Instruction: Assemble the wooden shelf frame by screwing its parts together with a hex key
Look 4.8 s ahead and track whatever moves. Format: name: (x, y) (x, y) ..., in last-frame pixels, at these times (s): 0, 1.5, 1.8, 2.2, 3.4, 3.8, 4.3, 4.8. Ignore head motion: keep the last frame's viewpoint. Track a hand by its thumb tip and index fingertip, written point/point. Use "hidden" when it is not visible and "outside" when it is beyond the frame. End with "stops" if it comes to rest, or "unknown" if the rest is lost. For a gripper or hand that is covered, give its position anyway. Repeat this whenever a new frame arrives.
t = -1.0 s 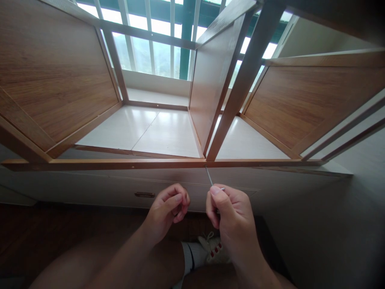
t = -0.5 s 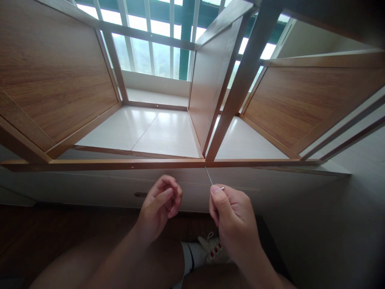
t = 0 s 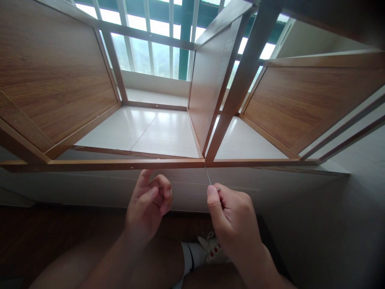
right hand: (209, 189)/(221, 213) (208, 186)/(216, 218) (208, 187)/(216, 218) (207, 185)/(212, 221) (207, 185)/(213, 222) (205, 186)/(212, 224) (215, 182)/(223, 216) (218, 190)/(220, 226)

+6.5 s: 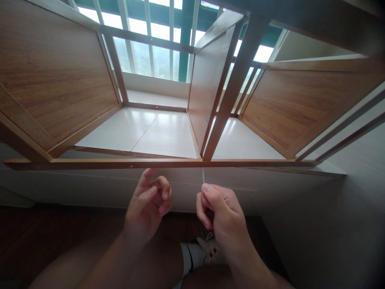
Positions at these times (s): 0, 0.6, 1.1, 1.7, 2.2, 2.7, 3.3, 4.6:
right hand: (202, 183)/(208, 219) (213, 186)/(211, 219) (204, 184)/(203, 218) (202, 185)/(203, 222) (203, 184)/(213, 222) (206, 182)/(209, 217) (211, 183)/(212, 215) (203, 184)/(210, 220)

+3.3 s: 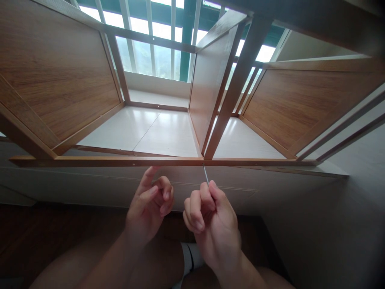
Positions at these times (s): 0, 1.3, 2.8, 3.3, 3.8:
right hand: (213, 181)/(213, 213) (204, 182)/(211, 218) (210, 178)/(210, 210) (206, 179)/(208, 211) (206, 180)/(209, 212)

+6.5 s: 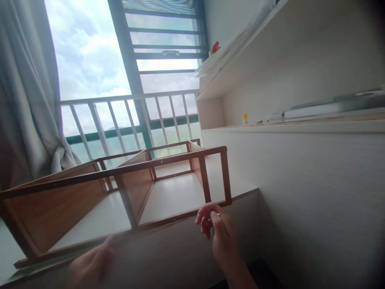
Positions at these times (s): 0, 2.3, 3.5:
small metal hex key: (218, 214) (245, 121) (211, 146)
wooden shelf frame: (135, 193) (130, 183) (129, 184)
left hand: (111, 237)/(110, 262) (204, 160)/(205, 148) (203, 162)/(201, 157)
right hand: (209, 211)/(200, 218) (216, 134)/(217, 135) (199, 152)/(205, 151)

